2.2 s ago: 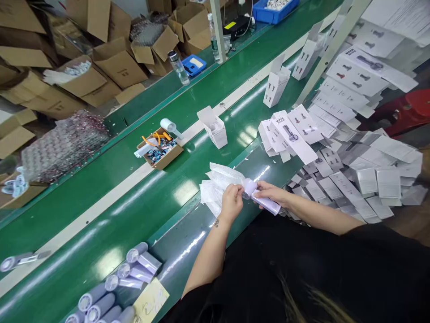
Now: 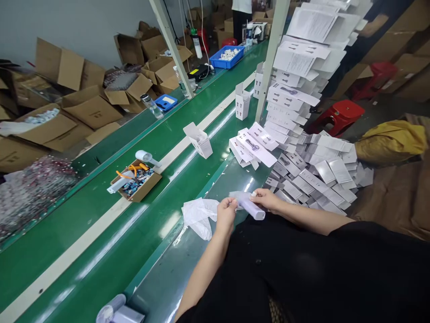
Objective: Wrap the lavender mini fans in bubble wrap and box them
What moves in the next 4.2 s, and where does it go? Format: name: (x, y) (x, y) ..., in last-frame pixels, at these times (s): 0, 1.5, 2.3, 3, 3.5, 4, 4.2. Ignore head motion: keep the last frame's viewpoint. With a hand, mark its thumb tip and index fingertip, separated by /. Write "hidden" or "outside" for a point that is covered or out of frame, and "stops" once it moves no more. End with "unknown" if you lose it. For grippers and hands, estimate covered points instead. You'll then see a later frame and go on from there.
lavender mini fan: (250, 206) (216, 185) hidden hidden hidden hidden hidden
lavender mini fan: (124, 312) (124, 312) (124, 312) (106, 322) (185, 227) (216, 213) (212, 220)
translucent wrap bag: (241, 199) (208, 189) hidden hidden hidden hidden hidden
white fan box: hidden (224, 175) (231, 182) (198, 162) (199, 153) stops
left hand: (241, 201)/(240, 204) (198, 195)/(192, 196) (234, 184)/(234, 180) (128, 312)/outside (186, 234)/(195, 237) (186, 220)/(188, 221) (194, 218)/(193, 215)
right hand: (248, 198)/(253, 199) (226, 170)/(224, 172) (240, 176)/(232, 169) (193, 174)/(186, 162) (192, 207)/(195, 211) (214, 212)/(213, 208) (216, 219)/(210, 214)

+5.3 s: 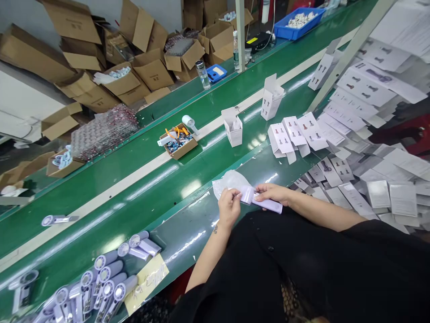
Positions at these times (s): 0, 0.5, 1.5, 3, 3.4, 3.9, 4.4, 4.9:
lavender mini fan: (262, 200) (267, 205) (275, 165) hidden hidden hidden hidden hidden
lavender mini fan: hidden hidden hidden (167, 229) (154, 237) (181, 210) (234, 187) (246, 202)
translucent wrap bag: (234, 183) (239, 189) (249, 178) (262, 179) hidden hidden hidden hidden
translucent wrap bag: hidden hidden hidden (226, 195) (226, 195) (226, 195) (228, 198) (242, 184)
white fan box: (295, 133) (295, 133) (294, 133) (253, 176) (228, 147) (232, 139) stops
left hand: (238, 194)/(238, 195) (257, 197)/(258, 198) (243, 173)/(239, 176) (267, 193)/(268, 184) (178, 222)/(176, 221) (195, 211)/(199, 212) (219, 184)/(218, 180) (236, 195)/(234, 195)
right hand: (255, 201)/(253, 196) (255, 195)/(257, 189) (294, 148)/(293, 148) (258, 169)/(256, 172) (220, 137)/(225, 139) (222, 156)/(222, 156) (246, 184)/(246, 183) (252, 201)/(245, 199)

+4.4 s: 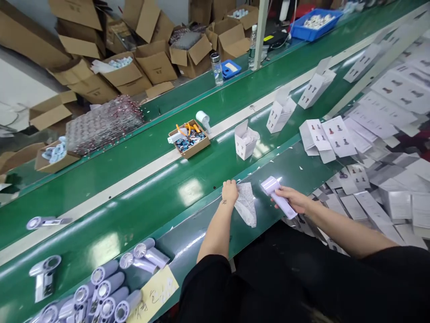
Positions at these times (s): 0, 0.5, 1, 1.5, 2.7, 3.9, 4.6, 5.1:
lavender mini fan: (278, 196) (324, 223) (398, 233) (354, 216) (338, 170) hidden hidden hidden
translucent wrap bag: (246, 203) (271, 190) (278, 194) (269, 182) (292, 182) (293, 175) hidden hidden
white fan box: (339, 136) (339, 136) (339, 136) (339, 136) (339, 136) (301, 177) (258, 176) hidden
left hand: (236, 187)/(236, 183) (268, 203)/(264, 203) (282, 200)/(277, 199) (278, 201)/(276, 202) (293, 171)/(286, 173) (308, 184)/(295, 177) outside unknown
right hand: (275, 190)/(273, 189) (295, 213)/(281, 209) (325, 210)/(298, 199) (303, 205)/(296, 199) (353, 159)/(361, 154) (296, 175)/(285, 172) unknown

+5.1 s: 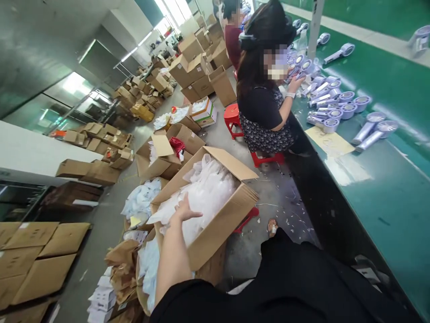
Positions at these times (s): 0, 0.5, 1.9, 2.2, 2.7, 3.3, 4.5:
lavender mini fan: (376, 135) (376, 135) (376, 135) (376, 135) (376, 135) (376, 135) outside
bunch of white wrap bags: hidden (202, 195) (362, 141) outside outside outside outside
left hand: (202, 211)/(189, 193) (208, 205)/(207, 198) (361, 146)/(368, 146) outside outside (427, 233)/outside outside

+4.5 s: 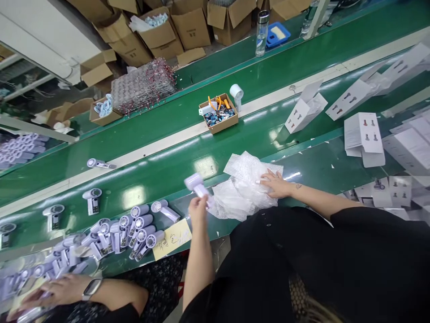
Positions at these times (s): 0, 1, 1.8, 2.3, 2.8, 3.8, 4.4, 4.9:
lavender mini fan: (200, 190) (252, 184) stops
lavender mini fan: (165, 211) (165, 211) (335, 179) (346, 176) (312, 174) (313, 205) (323, 210) (322, 205)
translucent wrap bag: hidden hidden hidden (315, 150) (302, 166) (305, 187) (309, 170) (307, 169)
left hand: (216, 195)/(214, 198) (178, 208)/(175, 209) unknown
right hand: (267, 195)/(258, 183) (282, 174)/(280, 169) (337, 170)/(332, 170) (358, 165)/(336, 164) (323, 166)/(311, 166) (321, 201)/(310, 196) (323, 196)/(318, 185) (325, 191)/(325, 191)

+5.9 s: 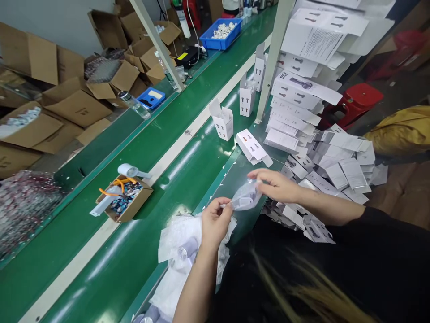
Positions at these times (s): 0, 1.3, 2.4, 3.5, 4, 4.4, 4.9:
lavender mini fan: (247, 196) (229, 193) hidden hidden hidden hidden hidden
lavender mini fan: outside outside outside outside outside outside (218, 253)
translucent wrap bag: (245, 196) (226, 193) (249, 190) hidden hidden hidden hidden
white fan box: (252, 147) (245, 188) (251, 191) (184, 175) stops
left hand: (229, 203)/(228, 200) (229, 202)/(221, 196) (256, 210)/(258, 193) (194, 186)/(194, 175) outside outside (204, 270)/(211, 263)
right hand: (256, 188)/(262, 192) (250, 189)/(241, 185) (257, 191)/(249, 187) (250, 184)/(249, 182) (248, 186)/(243, 171) (224, 292)/(230, 283) (216, 247)/(217, 244)

